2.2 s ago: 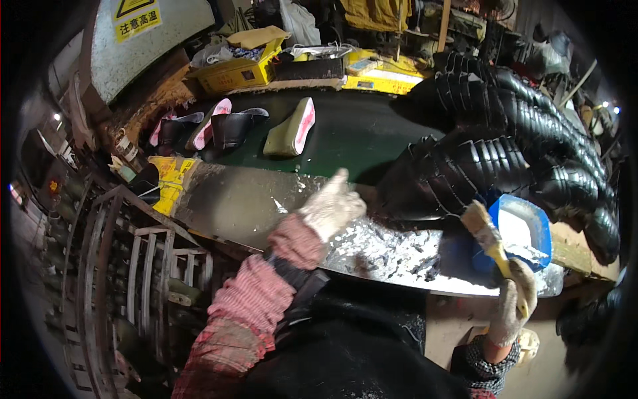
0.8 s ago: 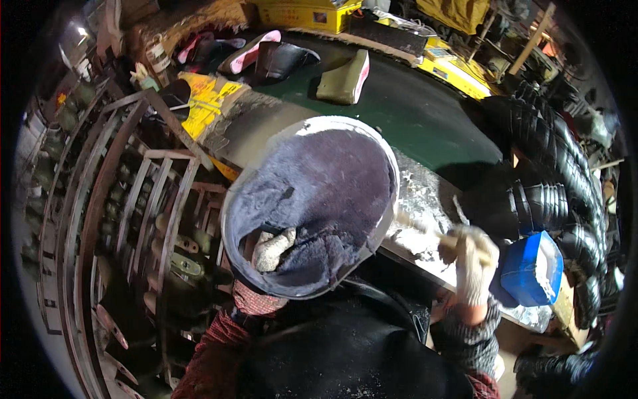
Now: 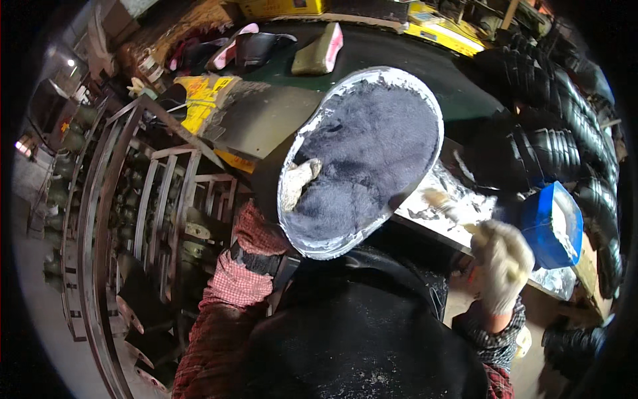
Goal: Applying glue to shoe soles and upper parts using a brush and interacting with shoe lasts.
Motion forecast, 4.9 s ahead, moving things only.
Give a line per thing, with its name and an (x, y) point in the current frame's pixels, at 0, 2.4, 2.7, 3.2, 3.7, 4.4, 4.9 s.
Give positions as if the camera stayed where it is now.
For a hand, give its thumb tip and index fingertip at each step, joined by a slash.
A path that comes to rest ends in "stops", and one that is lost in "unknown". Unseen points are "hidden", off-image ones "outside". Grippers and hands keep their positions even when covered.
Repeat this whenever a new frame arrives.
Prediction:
wooden glue brush: (461, 214) (368, 204) (421, 217) (464, 196) (573, 238) (430, 159) (375, 259)
black fur-lined shoe upper: (359, 160) (322, 52) stops
green shoe last with pink insole: hidden (141, 281) (141, 280) (153, 252) (337, 172) (356, 211) (373, 201)
left hand: (332, 183)/(339, 168) (139, 326)/(119, 331) (129, 311)/(113, 322) (138, 309)/(140, 290) (308, 175)/(334, 169) (311, 229)/(334, 226) (313, 218)/(347, 218)
right hand: (487, 236)/(480, 229) (402, 209)/(397, 193) (451, 221)/(444, 208) (487, 212)/(486, 195) (580, 234)/(579, 237) (448, 159)/(443, 159) (393, 248)/(393, 241)

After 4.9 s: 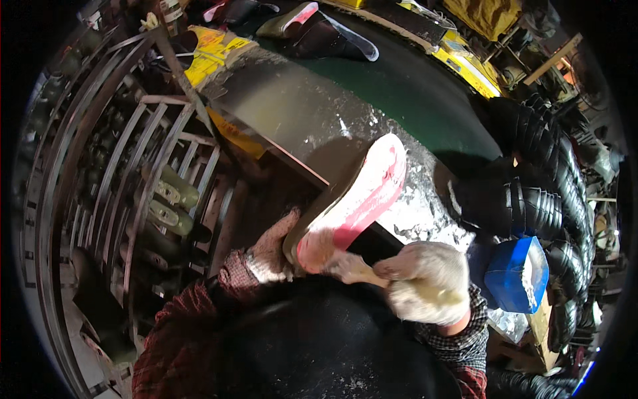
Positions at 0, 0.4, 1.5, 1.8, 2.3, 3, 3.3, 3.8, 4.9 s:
wooden glue brush: (364, 272) (404, 248) (464, 255) (492, 286) (535, 291) (444, 150) (461, 170) (413, 262) (441, 251)
green shoe last with pink insole: (349, 204) (343, 197) (329, 72) (344, 46) stops
black fur-lined shoe upper: (474, 199) (474, 199) (474, 199) (474, 199) (378, 158) (351, 190) (336, 179) (371, 186) (395, 69)
left hand: (296, 209)/(330, 218) (289, 214)/(318, 220) (327, 92)/(353, 103) (473, 173)/(477, 180) (356, 122)/(376, 117) (315, 217)/(318, 178) (311, 214)/(317, 184) (334, 174)/(337, 153) (374, 87)/(384, 86)
right hand: (385, 266)/(385, 258) (430, 262)/(425, 255) (456, 287)/(471, 272) (480, 316)/(497, 304) (542, 289)/(539, 292) (468, 177)/(467, 164) (488, 185)/(479, 181) (436, 270)/(440, 248) (457, 274)/(455, 265)

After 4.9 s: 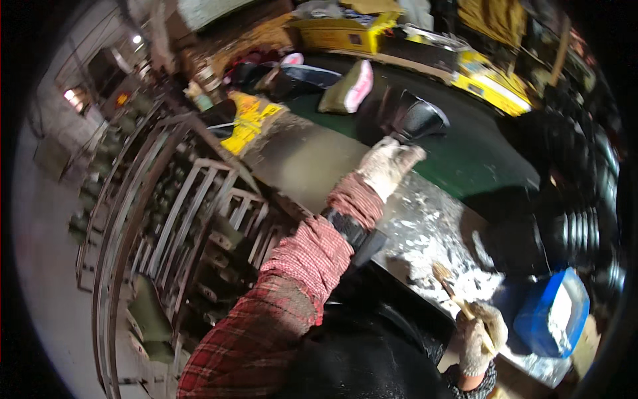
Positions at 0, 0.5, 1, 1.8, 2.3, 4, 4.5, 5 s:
wooden glue brush: (457, 297) (362, 280) (462, 296) (551, 330) (385, 287) (455, 278) (533, 338) (569, 324)
black fur-lined shoe upper: (407, 118) (375, 104) stops
green shoe last with pink insole: (150, 314) (123, 308) (156, 279) (358, 246) (368, 255) (370, 167) (380, 98) (380, 98)
black fur-lined shoe upper: hidden hidden hidden (505, 244) (505, 244) (505, 244) (505, 244) (358, 205)
left hand: (391, 140)/(401, 136) (142, 312)/(131, 304) (146, 301)/(150, 287) (304, 260)/(333, 278) (328, 259)/(351, 259) (319, 172)/(343, 190) (497, 213)/(505, 229) (338, 228)/(344, 200)
right hand: (471, 321)/(473, 312) (392, 288)/(393, 281) (488, 306)/(485, 295) (569, 356)/(568, 346) (430, 285)/(423, 283) (451, 319)/(462, 301) (515, 375)/(533, 363) (575, 332)/(574, 334)

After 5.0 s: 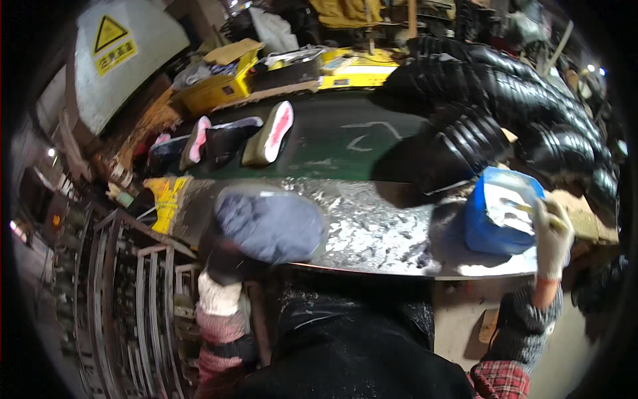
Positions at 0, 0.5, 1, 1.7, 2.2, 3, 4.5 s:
wooden glue brush: (523, 207) (349, 200) (345, 186) (361, 294) (382, 252) (315, 276) (372, 257)
black fur-lined shoe upper: (264, 229) (295, 250) (293, 252) (306, 229) (287, 233) (250, 140) (250, 140)
green shoe last with pink insole: hidden hidden hidden outside outside hidden (284, 269)
left hand: (253, 252)/(248, 230) (247, 263)/(254, 239) (249, 271)/(264, 258) (267, 241)/(280, 232) (271, 238)/(282, 232) (151, 372)/(138, 369) (262, 287)/(287, 287)
right hand: (537, 208)/(538, 210) (380, 223)/(377, 203) (355, 189)/(353, 185) (397, 281)/(394, 274) (398, 263)/(401, 260) (341, 283)/(343, 270) (404, 271)/(402, 254)

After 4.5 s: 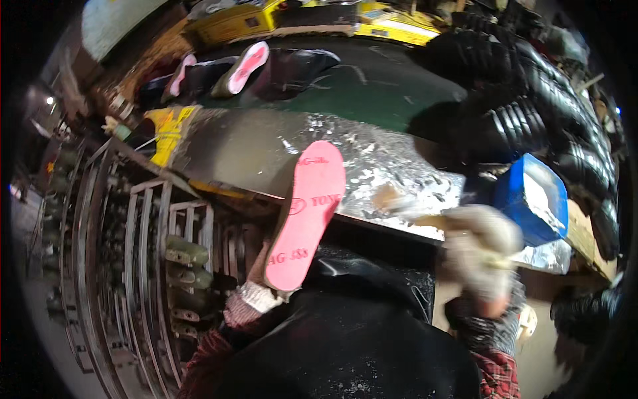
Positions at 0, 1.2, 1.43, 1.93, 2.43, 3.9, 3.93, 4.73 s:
wooden glue brush: (424, 214) (321, 276) (338, 264) (357, 201) (518, 194) (401, 141) (420, 154) (570, 206)
green shoe last with pink insole: (304, 214) (306, 212) (301, 214) (296, 214) (313, 78) (273, 69) stops
stack of black shoe uppers: (498, 135) (498, 135) (498, 135) (498, 135) (498, 135) (193, 143) (195, 139) (189, 123)
left hand: (271, 233)/(300, 235) (282, 239)/(309, 237) (271, 233)/(298, 230) (257, 238)/(289, 236) (297, 114)/(319, 118) (199, 110)/(191, 88) (196, 108)/(189, 86) (327, 157)/(329, 117)
right hand: (456, 237)/(457, 217) (364, 276)/(355, 259) (394, 261)/(378, 247) (375, 227)/(365, 207) (503, 245)/(515, 229) (414, 182)/(410, 174) (442, 190)/(432, 181) (581, 211)/(576, 210)

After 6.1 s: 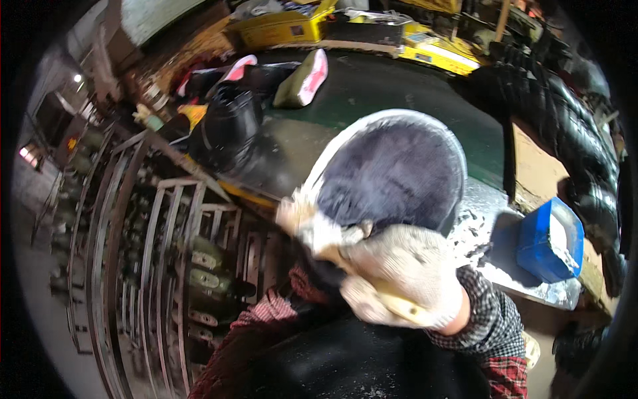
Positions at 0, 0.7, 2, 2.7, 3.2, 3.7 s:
wooden glue brush: (334, 249) (513, 232) (417, 235) (383, 253) (592, 220) (579, 264)
black fur-lined shoe upper: (384, 185) (371, 205) (319, 89) stops
green shoe last with pink insole: hidden hidden (191, 280) (213, 293) (292, 263) (353, 234)
left hand: (355, 235)/(372, 235) (351, 229)/(355, 231) (248, 272)/(247, 264) (210, 300)/(219, 288) (265, 284)/(292, 280) (311, 259)/(340, 265)
right hand: (352, 289)/(346, 246) (517, 235)/(513, 224) (449, 242)/(444, 232) (412, 258)/(411, 251) (606, 250)/(604, 239) (598, 273)/(594, 268)

